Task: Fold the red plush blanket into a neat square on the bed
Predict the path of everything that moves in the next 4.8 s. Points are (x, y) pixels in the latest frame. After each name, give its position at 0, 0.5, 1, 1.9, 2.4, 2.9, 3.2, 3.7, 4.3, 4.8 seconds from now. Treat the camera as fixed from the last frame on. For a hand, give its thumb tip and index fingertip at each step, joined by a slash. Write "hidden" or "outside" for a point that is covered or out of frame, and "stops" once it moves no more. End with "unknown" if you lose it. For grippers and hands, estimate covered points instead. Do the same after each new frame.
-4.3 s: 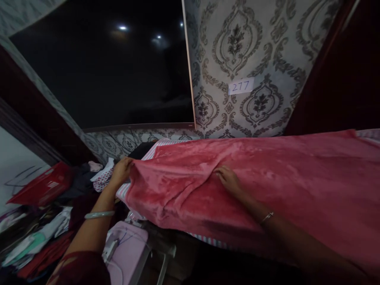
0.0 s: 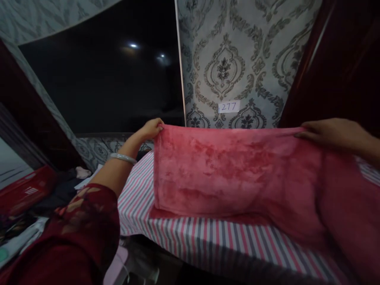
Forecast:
red plush blanket: (273, 178) (254, 185) (253, 188) (266, 194) (276, 194) (280, 192) (278, 195) (264, 199) (237, 196) (212, 189)
left hand: (159, 128)/(163, 126) (171, 146)/(173, 144) (178, 157)/(176, 154) (165, 190)/(162, 192) (164, 190)/(162, 189) (162, 182)/(160, 179) (153, 185)/(152, 182) (158, 188)/(155, 184) (153, 195)/(152, 195) (152, 199)/(152, 197)
right hand: (292, 130)/(304, 130) (258, 147)/(260, 148) (250, 155)/(248, 154) (247, 205)/(237, 201) (252, 218)/(245, 208) (258, 205)/(246, 199) (252, 217)/(239, 209) (254, 229)/(239, 221) (204, 171)/(201, 168) (184, 164)/(185, 161)

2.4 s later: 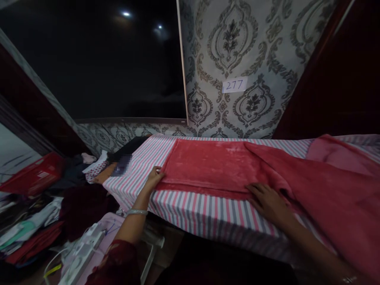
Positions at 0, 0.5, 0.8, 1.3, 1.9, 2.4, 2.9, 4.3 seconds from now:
red plush blanket: (276, 174) (281, 172) (278, 175) (263, 179) (237, 177) (212, 171) (198, 167) (227, 170)
left hand: (165, 172)/(163, 171) (163, 165)/(161, 162) (154, 168)/(153, 165) (159, 170)/(156, 167) (154, 177)/(153, 177) (154, 180)/(154, 179) (136, 172)/(136, 170) (177, 161)/(176, 157)
right hand: (250, 196)/(244, 187) (256, 185)/(245, 179) (250, 195)/(237, 188) (251, 205)/(237, 199) (204, 154)/(201, 151) (185, 148)/(185, 145) (170, 140)/(171, 141) (288, 209)/(277, 202)

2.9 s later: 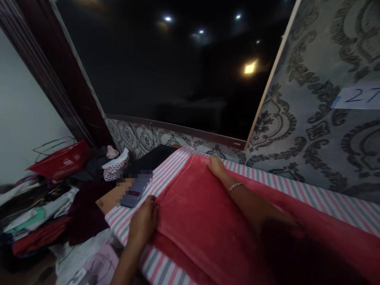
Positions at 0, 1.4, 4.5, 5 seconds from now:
red plush blanket: (261, 234) outside outside outside
left hand: (154, 206)/(154, 200) (227, 215)/(222, 201) (260, 217)/(251, 200) outside

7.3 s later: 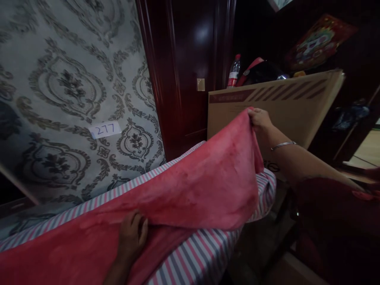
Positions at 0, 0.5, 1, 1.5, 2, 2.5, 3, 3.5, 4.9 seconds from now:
red plush blanket: (151, 214) (132, 235) (120, 251) (127, 244) (131, 235) (135, 237) (124, 252) (109, 267) (136, 234)
left hand: (145, 219)/(146, 216) (161, 207)/(162, 204) (190, 217)/(189, 214) (207, 209)/(206, 204) (216, 190)/(217, 189) (218, 184)/(216, 182) (215, 204)/(217, 196) (179, 241)/(177, 239) (179, 191)/(175, 188)
right hand: (246, 108)/(250, 112) (211, 150)/(209, 150) (184, 251)/(175, 248) (201, 250)/(191, 249) (233, 189)/(230, 186) (228, 185)/(224, 182) (231, 174)/(230, 171) (238, 165)/(238, 161) (257, 174)/(255, 172)

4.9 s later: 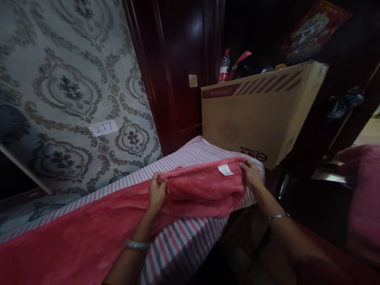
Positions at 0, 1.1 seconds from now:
red plush blanket: (131, 214) (121, 228)
left hand: (168, 179)/(165, 177) (150, 190)/(150, 181)
right hand: (238, 163)/(238, 161) (223, 137)/(222, 136)

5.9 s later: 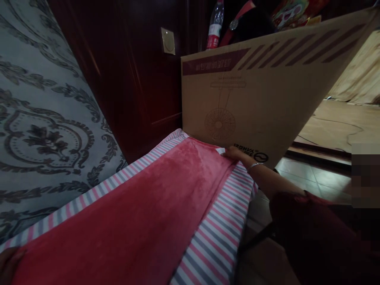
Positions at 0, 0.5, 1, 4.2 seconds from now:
red plush blanket: (148, 214) (145, 216) (139, 223) (120, 246)
right hand: (221, 155)/(224, 154) (228, 155)/(231, 158) (235, 156)/(233, 155) (232, 158)/(231, 159)

